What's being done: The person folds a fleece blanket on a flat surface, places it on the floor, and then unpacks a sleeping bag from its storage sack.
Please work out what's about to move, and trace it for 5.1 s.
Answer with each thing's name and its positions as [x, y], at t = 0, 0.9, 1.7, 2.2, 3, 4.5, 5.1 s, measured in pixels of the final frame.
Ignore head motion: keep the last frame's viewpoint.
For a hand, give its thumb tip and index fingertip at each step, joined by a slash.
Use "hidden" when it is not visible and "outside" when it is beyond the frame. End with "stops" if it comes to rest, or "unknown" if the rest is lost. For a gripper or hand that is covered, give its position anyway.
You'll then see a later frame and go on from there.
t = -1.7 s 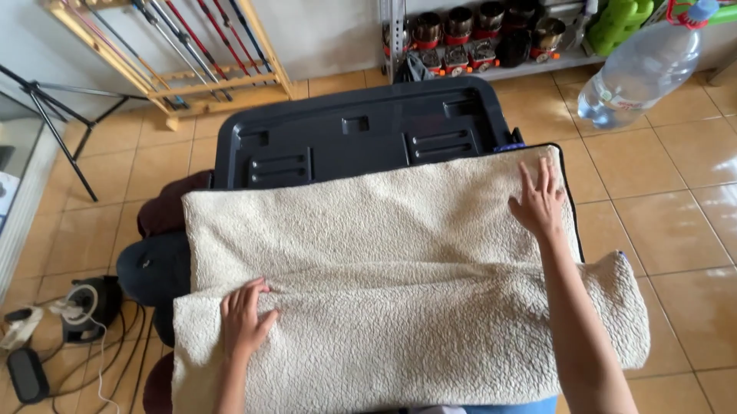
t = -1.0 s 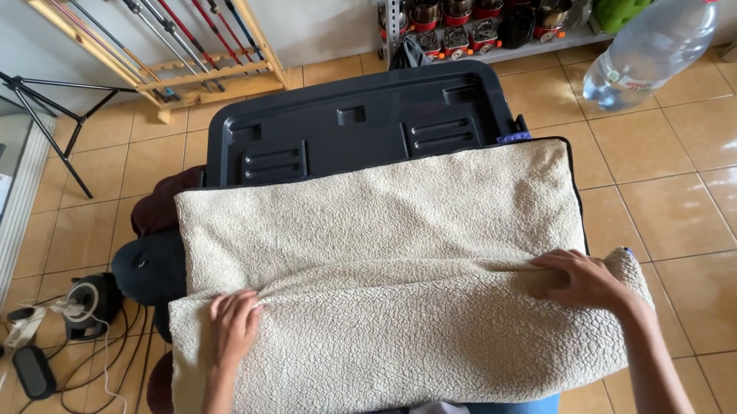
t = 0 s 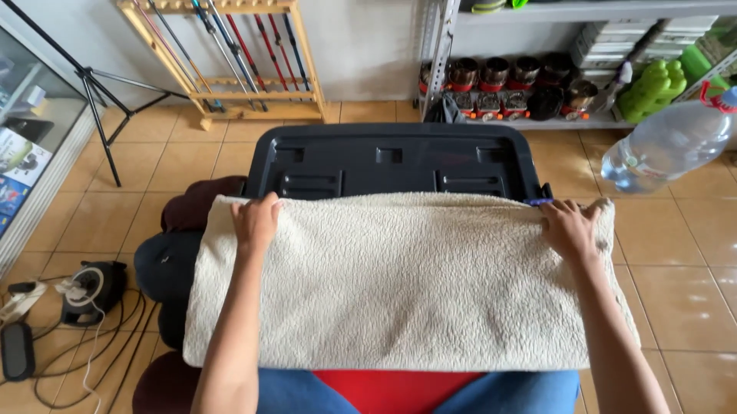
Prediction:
cream fleece blanket: [405, 282] [407, 275] [406, 277] [404, 272] [407, 272] [379, 197] [385, 240]
left hand: [278, 205]/[276, 210] [391, 274]/[386, 248] [299, 246]/[283, 225] [221, 260]/[201, 245] [298, 251]/[278, 215] [204, 256]/[220, 240] [236, 303]/[231, 297]
right hand: [548, 218]/[537, 205] [410, 262]/[415, 237] [523, 246]/[538, 224] [597, 275]/[638, 276] [496, 250]/[495, 203] [554, 223]/[546, 205] [571, 287]/[558, 264]

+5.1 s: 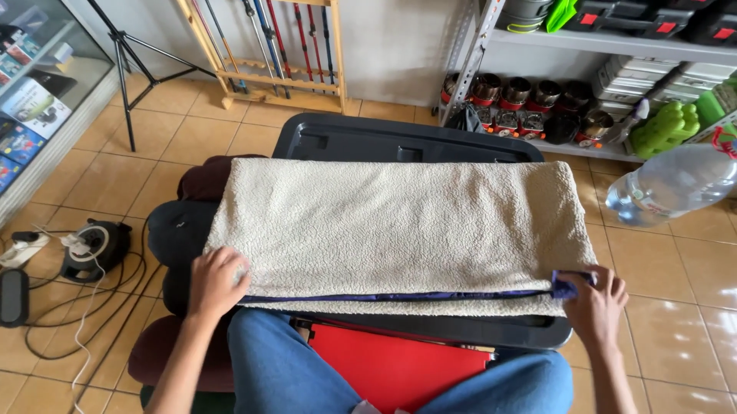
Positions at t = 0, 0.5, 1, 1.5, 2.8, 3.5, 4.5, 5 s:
cream fleece blanket: [401, 233] [394, 233] [386, 237] [387, 238] [386, 238] [400, 228] [400, 238] [404, 239]
left hand: [249, 275]/[245, 268] [383, 268]/[376, 245] [382, 270]/[375, 246] [381, 270]/[375, 246] [472, 279]/[468, 252] [523, 225]/[536, 202] [314, 227]/[306, 210] [262, 226]/[251, 210]
right hand: [573, 303]/[564, 280] [407, 271]/[412, 244] [470, 267]/[479, 245] [456, 275]/[457, 250] [537, 266]/[554, 240] [539, 223]/[553, 202] [460, 219]/[475, 196] [379, 251]/[386, 228]

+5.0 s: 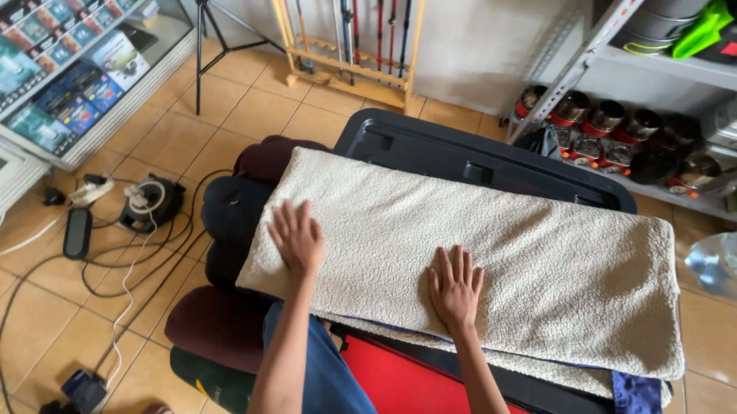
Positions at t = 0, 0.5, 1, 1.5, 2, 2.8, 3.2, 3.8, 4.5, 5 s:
cream fleece blanket: [461, 265] [468, 264] [464, 267] [504, 277] [524, 280] [555, 275] [552, 283] [461, 269] [477, 272] [481, 276]
left hand: [314, 220]/[306, 201] [277, 250]/[273, 264] [256, 274]/[256, 269] [391, 273]/[388, 258] [455, 357]/[477, 344] [454, 324]/[436, 293] [433, 299]/[429, 273] [357, 304]/[347, 261] [362, 304]/[386, 290] [359, 313]/[383, 289]
right hand: [430, 271]/[441, 248] [434, 277]/[442, 254] [464, 333]/[474, 307] [525, 328]/[507, 310] [495, 311]/[483, 305] [639, 320]/[656, 298] [616, 337]/[623, 316] [515, 313]/[521, 289] [555, 359]/[562, 352] [559, 370]/[571, 359]

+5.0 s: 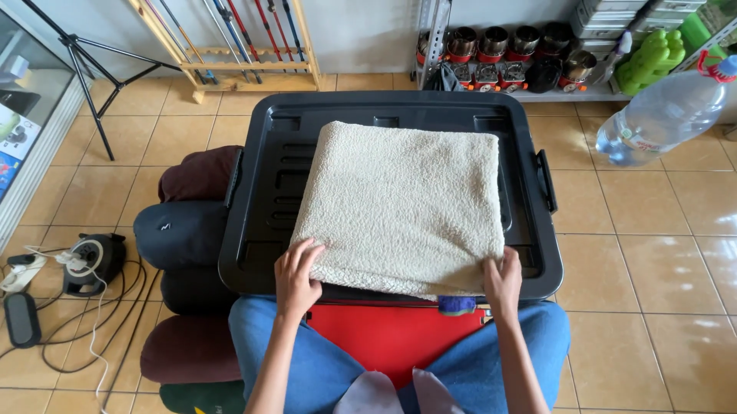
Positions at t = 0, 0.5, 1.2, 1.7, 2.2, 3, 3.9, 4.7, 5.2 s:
cream fleece blanket: [403, 207] [400, 202] [400, 208] [397, 220] [394, 229] [402, 230] [394, 219] [366, 233] [363, 225]
left hand: [311, 279]/[323, 249] [382, 223]/[375, 199] [384, 228]/[377, 211] [413, 175]/[409, 151] [410, 172]/[407, 152] [344, 157]/[325, 142] [299, 249]/[279, 245] [284, 260]/[288, 260] [291, 209]/[294, 207]
right hand: [488, 261]/[497, 249] [436, 222]/[458, 196] [435, 227]/[456, 205] [445, 165]/[459, 142] [438, 173]/[451, 157] [452, 159]/[479, 141] [478, 244]/[463, 243] [421, 256]/[414, 250] [442, 231]/[443, 225]

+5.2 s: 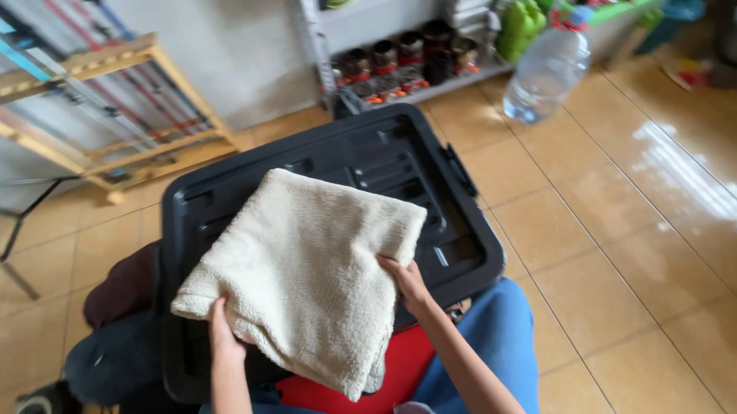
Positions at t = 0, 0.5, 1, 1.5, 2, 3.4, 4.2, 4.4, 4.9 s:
cream fleece blanket: [311, 276] [479, 227] [598, 241] [607, 198] [585, 196] stops
left hand: [225, 294]/[229, 289] [420, 206]/[393, 187] [555, 198]/[526, 175] [564, 159]/[544, 144] [517, 199]/[499, 188] [272, 353]/[265, 340] [209, 385]/[212, 380] [218, 389]/[225, 381] [139, 368]/[172, 371]
right hand: [380, 259]/[382, 250] [567, 263]/[580, 254] [681, 246]/[710, 250] [676, 203]/[694, 206] [576, 238]/[579, 239] [375, 298]/[368, 278] [199, 350]/[187, 343] [188, 363]/[171, 349] [161, 361]/[158, 304]

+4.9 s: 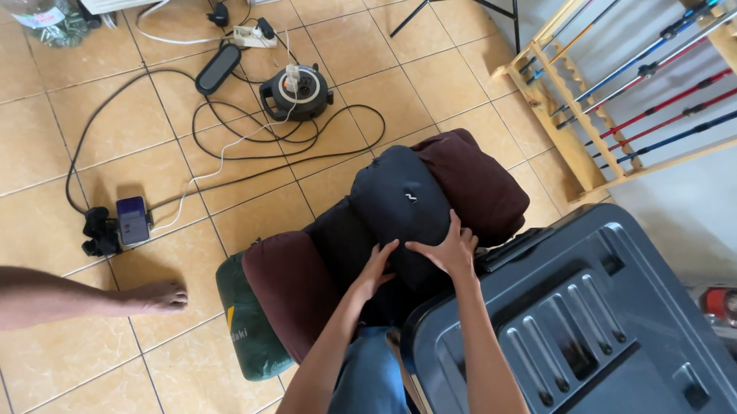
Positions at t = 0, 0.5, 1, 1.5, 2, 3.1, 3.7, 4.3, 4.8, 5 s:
navy sleeping bag in drawstring sack: [403, 209] [387, 210] [535, 243] outside outside outside outside outside outside outside
left hand: [403, 235]/[381, 242] [390, 265]/[365, 233] [463, 347]/[440, 242] outside outside outside outside outside outside outside
right hand: [404, 246]/[454, 211] [391, 275]/[417, 231] outside outside outside outside outside outside outside outside

